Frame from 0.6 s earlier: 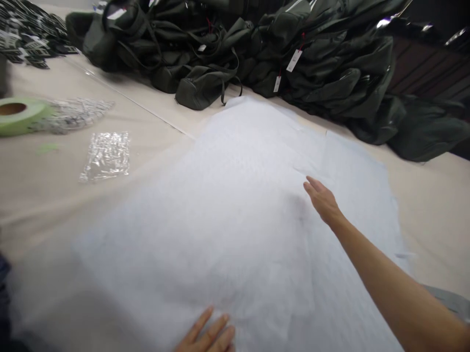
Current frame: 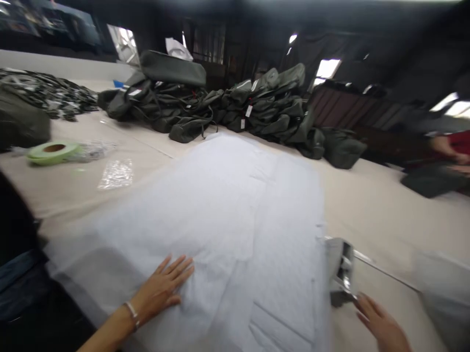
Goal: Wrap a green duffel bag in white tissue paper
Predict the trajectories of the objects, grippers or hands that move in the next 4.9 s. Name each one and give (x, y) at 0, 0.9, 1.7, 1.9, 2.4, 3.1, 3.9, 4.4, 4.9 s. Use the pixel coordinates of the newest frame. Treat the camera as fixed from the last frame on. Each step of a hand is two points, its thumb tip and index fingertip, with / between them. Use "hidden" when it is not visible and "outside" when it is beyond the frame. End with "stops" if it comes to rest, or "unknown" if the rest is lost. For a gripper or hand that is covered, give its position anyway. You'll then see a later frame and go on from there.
white tissue paper sheet: (187, 230) (187, 230) (187, 230) (187, 230) (187, 230) (207, 224) (180, 230) (204, 221) (211, 223)
left hand: (179, 296)/(195, 270) (167, 278)/(179, 270) (183, 270)/(193, 262) (175, 269)/(186, 261) (158, 272)/(170, 261) (126, 309)/(124, 286) (153, 328)/(161, 323) (141, 348)/(159, 329) outside/(158, 350)
right hand: (360, 297)/(357, 295) (354, 311)/(357, 314) (229, 222)/(233, 228) (224, 221)/(230, 224) (227, 229)/(234, 223) outside/(194, 330) (351, 281)/(349, 285) unknown

